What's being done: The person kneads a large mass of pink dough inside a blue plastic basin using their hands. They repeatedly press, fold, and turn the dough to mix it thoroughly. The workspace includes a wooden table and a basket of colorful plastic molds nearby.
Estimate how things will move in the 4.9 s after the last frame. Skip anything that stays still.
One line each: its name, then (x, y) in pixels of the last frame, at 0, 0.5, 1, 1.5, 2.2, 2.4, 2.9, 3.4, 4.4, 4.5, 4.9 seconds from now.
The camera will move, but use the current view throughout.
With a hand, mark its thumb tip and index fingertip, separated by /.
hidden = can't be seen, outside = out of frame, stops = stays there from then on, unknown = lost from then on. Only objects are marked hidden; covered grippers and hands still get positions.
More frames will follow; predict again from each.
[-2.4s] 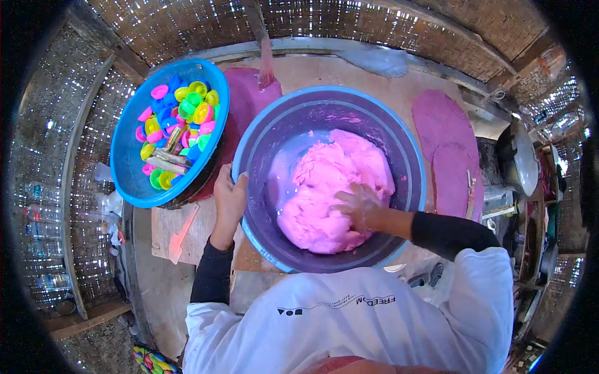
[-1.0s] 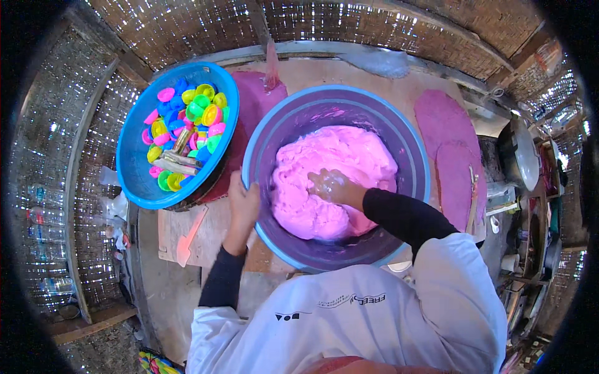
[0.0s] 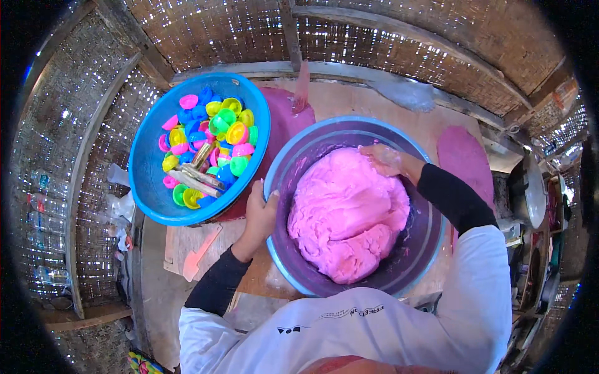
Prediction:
pink dough: (346, 213) (343, 220) (354, 216) (350, 215) (346, 213) (350, 216) (345, 212) (348, 211) (344, 226) (339, 225) (356, 223)
right hand: (360, 151)/(360, 158) (314, 184)/(312, 183) (339, 254)/(326, 243) (348, 229)/(345, 224) (350, 228)/(328, 204) (363, 256)/(345, 232) (318, 198)/(321, 196) (391, 183)/(386, 178) (302, 196)/(292, 195) (288, 214)/(288, 205) (359, 276)/(345, 247)

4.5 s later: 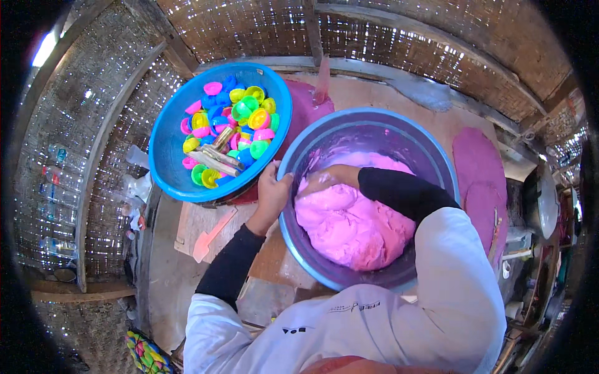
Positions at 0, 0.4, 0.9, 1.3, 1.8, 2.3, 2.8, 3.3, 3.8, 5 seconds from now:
pink dough: (354, 215) (371, 212) (362, 211) (362, 203) (360, 205) (364, 202) (365, 208) (356, 213) (376, 208) (370, 206)
left hand: (290, 174)/(289, 166) (290, 175)/(289, 165) (293, 183)/(291, 170) (292, 178)/(290, 166) (291, 191)/(288, 179) (285, 208)/(282, 200) (295, 182)/(292, 176) (292, 179)/(289, 173) (289, 179)/(286, 172) (293, 180)/(291, 175)
right hand: (304, 199)/(305, 192) (369, 266)/(358, 236) (352, 201)/(349, 196) (350, 183)/(344, 183) (343, 189)/(345, 188) (369, 183)/(371, 185) (369, 145)/(365, 150) (314, 188)/(305, 182) (372, 262)/(362, 236) (388, 235)/(373, 214)

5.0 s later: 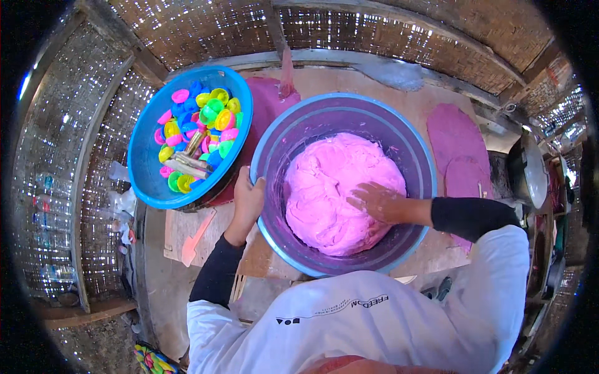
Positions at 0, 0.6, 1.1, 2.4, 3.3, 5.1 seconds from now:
left hand: (262, 178)/(260, 172) (274, 215)/(264, 203) (265, 171)/(261, 167) (270, 170)/(267, 165) (270, 178)/(266, 173) (278, 163)/(276, 159)
right hand: (366, 220)/(347, 201) (301, 169)/(299, 167) (380, 148)/(373, 147) (329, 246)/(326, 221) (324, 166)/(328, 167) (342, 140)/(337, 142)

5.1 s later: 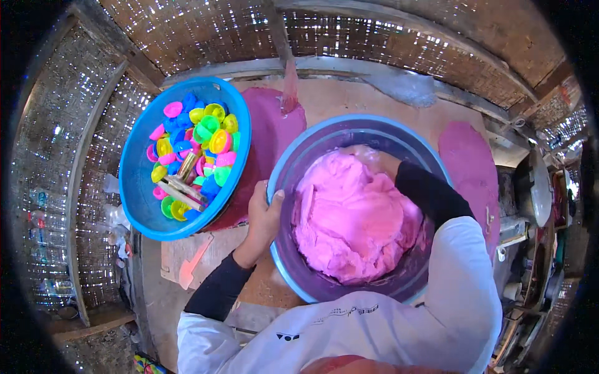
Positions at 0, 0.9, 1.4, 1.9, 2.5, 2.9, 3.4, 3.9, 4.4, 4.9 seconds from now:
pink dough: (355, 217) (366, 225) (358, 221) (357, 217) (356, 215) (353, 215) (352, 220) (363, 219) (363, 220) (351, 200)
left hand: (280, 192)/(278, 186) (277, 186)/(274, 180) (280, 192)/(277, 182) (277, 184)/(274, 176) (278, 192)/(275, 184) (274, 190)/(271, 181) (280, 190)/(278, 183) (274, 185)/(270, 180) (281, 192)/(279, 184) (314, 287)/(312, 274)
right hand: (348, 157)/(343, 158) (373, 280)/(356, 261) (348, 212)/(351, 209) (344, 197)/(339, 196) (315, 211)/(317, 202) (343, 193)/(335, 191) (326, 175)/(319, 174) (325, 264)/(312, 237) (365, 241)/(361, 234) (314, 208)/(314, 208)

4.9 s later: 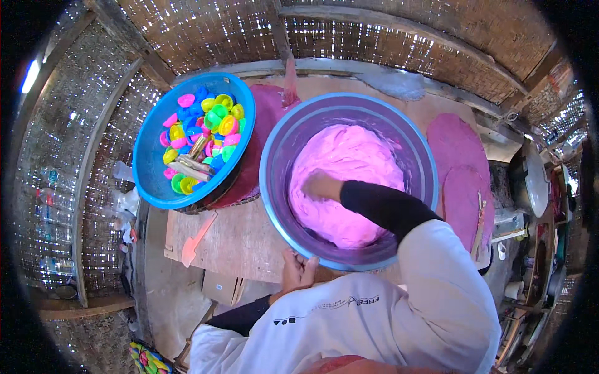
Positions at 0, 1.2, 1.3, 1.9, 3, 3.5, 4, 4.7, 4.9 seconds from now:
pink dough: (345, 185) (346, 195) (352, 190) (355, 193) (353, 194) (354, 194) (359, 195) (348, 190) (353, 194)
left hand: (309, 257)/(307, 245) (277, 163)/(274, 157) (275, 163)/(272, 158) (294, 228)/(284, 215) (281, 163)/(277, 160) (280, 161)/(275, 158) (284, 162)/(280, 156) (277, 162)/(275, 158) (282, 166)/(279, 159)
right hand: (310, 193)/(311, 193) (306, 217)/(301, 217) (327, 243)/(318, 231) (341, 193)/(338, 190) (336, 147)/(334, 148) (304, 211)/(302, 207) (359, 222)/(350, 205) (331, 193)/(341, 190) (355, 226)/(358, 217)

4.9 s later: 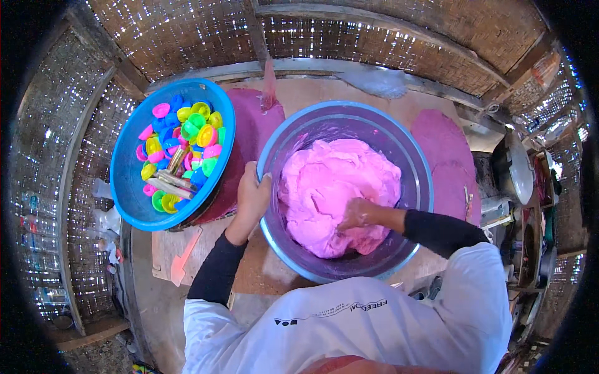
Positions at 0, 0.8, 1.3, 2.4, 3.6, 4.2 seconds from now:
right hand: (344, 229)/(346, 219) (342, 177)/(338, 178) (355, 133)/(345, 142) (323, 223)/(325, 216) (373, 150)/(366, 150) (305, 167)/(304, 172)

